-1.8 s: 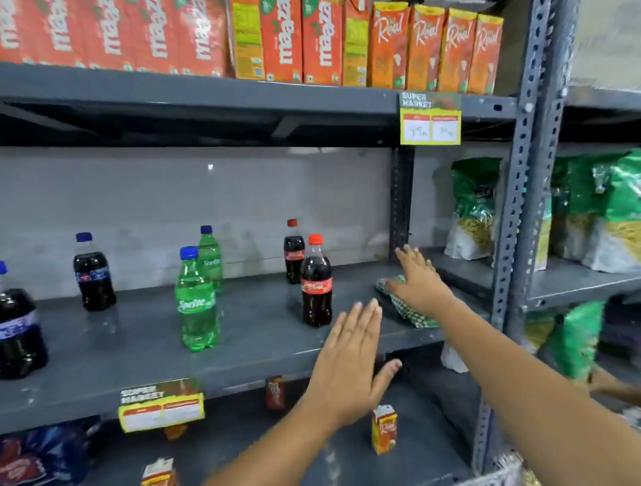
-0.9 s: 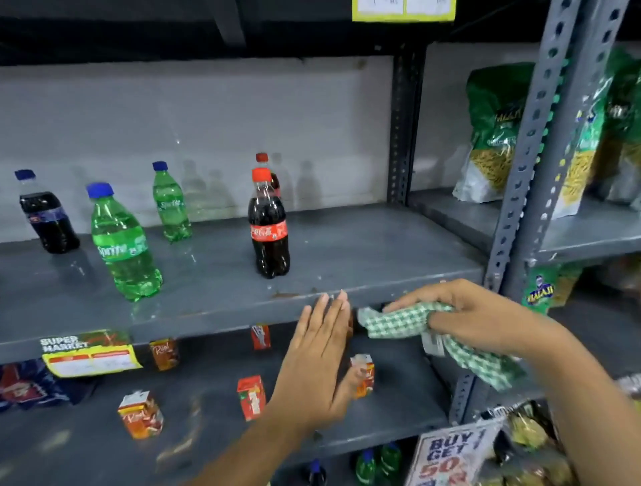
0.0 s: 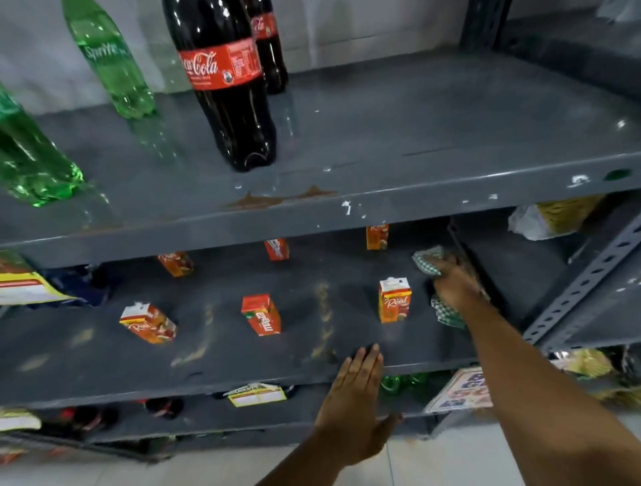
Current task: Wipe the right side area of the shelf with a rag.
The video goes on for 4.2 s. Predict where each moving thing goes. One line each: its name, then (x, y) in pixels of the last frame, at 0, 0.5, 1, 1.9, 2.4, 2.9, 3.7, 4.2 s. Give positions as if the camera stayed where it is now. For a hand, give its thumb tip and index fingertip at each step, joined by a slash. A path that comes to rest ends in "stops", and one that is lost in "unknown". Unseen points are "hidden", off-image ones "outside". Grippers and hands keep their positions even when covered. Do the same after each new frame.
green checkered rag: (441, 288) (429, 353) (332, 370) (318, 384) (223, 390) (182, 362) (72, 396) (58, 361)
left hand: (402, 408)/(380, 350) (367, 404)/(346, 354) (305, 402)/(280, 358) (248, 423)/(233, 380) (194, 435)/(188, 391) (128, 442)/(128, 401) (33, 461)/(57, 418) (18, 442)/(24, 398)
right hand: (436, 286)/(423, 258) (426, 373)/(422, 334) (339, 357)/(332, 332) (328, 363)/(321, 338) (225, 398)/(218, 363) (197, 358)/(200, 328) (98, 400)/(96, 368) (93, 353)/(101, 325)

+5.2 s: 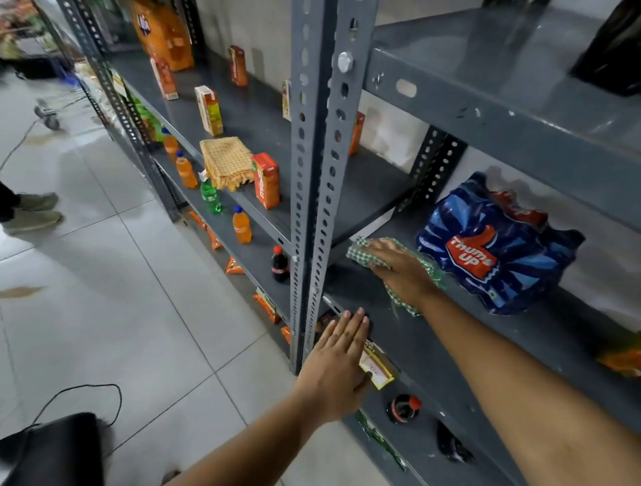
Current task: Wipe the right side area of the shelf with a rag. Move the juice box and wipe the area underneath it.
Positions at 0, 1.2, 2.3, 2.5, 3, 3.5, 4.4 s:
green checkered rag: (393, 269) (548, 382) outside outside (567, 383) outside outside
orange Real juice box: hidden outside outside outside (628, 461) (626, 448) (636, 456)
left hand: (373, 369)/(367, 315) (432, 372)/(411, 313) outside/(622, 448) outside/(625, 429) (595, 463)/(608, 428) (598, 452)/(606, 422) (608, 457)/(621, 426)
right hand: (372, 264)/(360, 245) (563, 350)/(559, 353) outside outside (616, 418)/(579, 407) outside outside

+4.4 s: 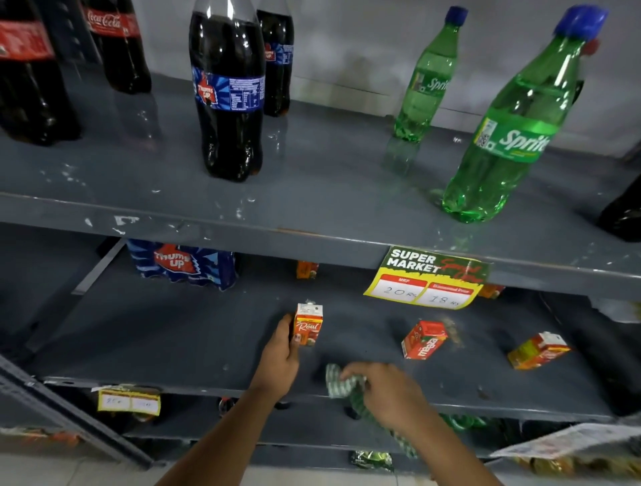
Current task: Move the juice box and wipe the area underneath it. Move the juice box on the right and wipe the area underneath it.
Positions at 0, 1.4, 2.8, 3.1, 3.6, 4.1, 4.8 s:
green checkered rag: (359, 396) (386, 316) (470, 345) (480, 376) (495, 427) (533, 437) (621, 438)
left hand: (297, 335)/(297, 313) (412, 372)/(378, 332) (419, 372)/(379, 332) (420, 375)/(383, 338) (423, 397)/(425, 379) (481, 386)/(469, 367) (490, 376)/(468, 351)
right hand: (372, 388)/(336, 373) (406, 313)/(377, 312) (472, 357)/(442, 339) (491, 392)/(447, 360) (531, 430)/(480, 413) (533, 416)/(507, 402) (624, 410)/(582, 384)

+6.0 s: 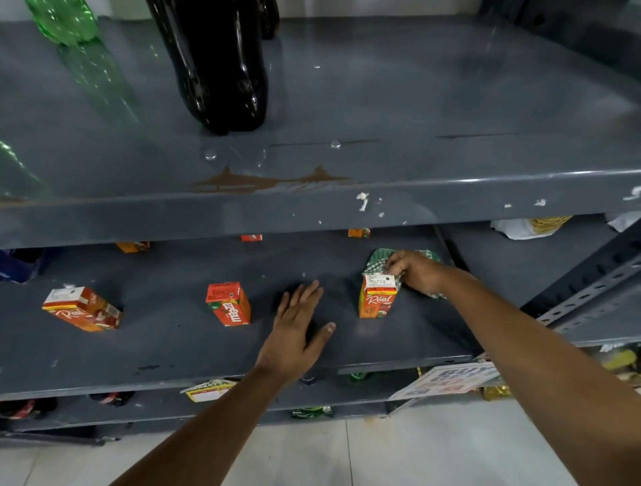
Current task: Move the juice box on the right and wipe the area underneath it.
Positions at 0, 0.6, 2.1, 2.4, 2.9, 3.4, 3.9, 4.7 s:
green checkered rag: (399, 269) (403, 302) (417, 368) (436, 289) (422, 349) (426, 351) (404, 369) (442, 351)
orange Real juice box: (378, 296) (367, 294) stops
left hand: (331, 322)/(321, 286) (350, 305)/(348, 289) (353, 311)/(347, 289) (354, 309)/(345, 285) (356, 310)/(344, 286) (359, 310)/(349, 286) (346, 319)/(340, 294) (351, 338)/(341, 300)
right hand: (401, 280)/(381, 281) (388, 288)/(379, 258) (402, 354)/(386, 330) (431, 268)/(422, 245) (416, 367)/(383, 335) (409, 349)/(398, 310) (404, 360)/(384, 325) (418, 360)/(403, 319)

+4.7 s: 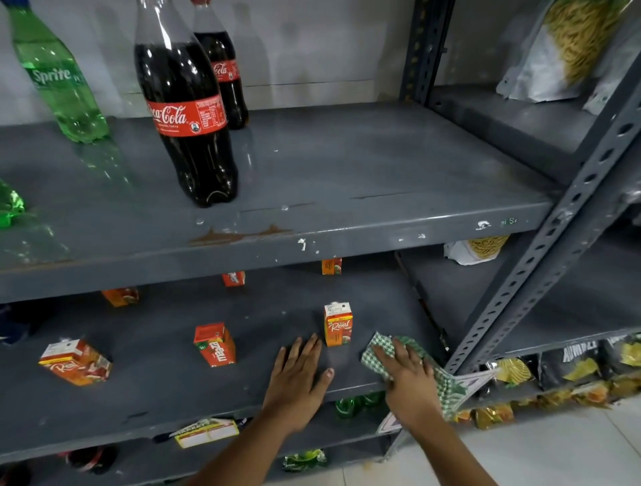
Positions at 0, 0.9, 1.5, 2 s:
green checkered rag: (409, 369) (330, 395) (349, 423) (447, 189)
left hand: (327, 364)/(316, 331) (268, 407)/(271, 384) (323, 393)/(328, 314) (352, 271)/(321, 208)
right hand: (390, 379)/(373, 343) (302, 426)/(277, 391) (338, 365)/(319, 341) (434, 74)/(459, 39)

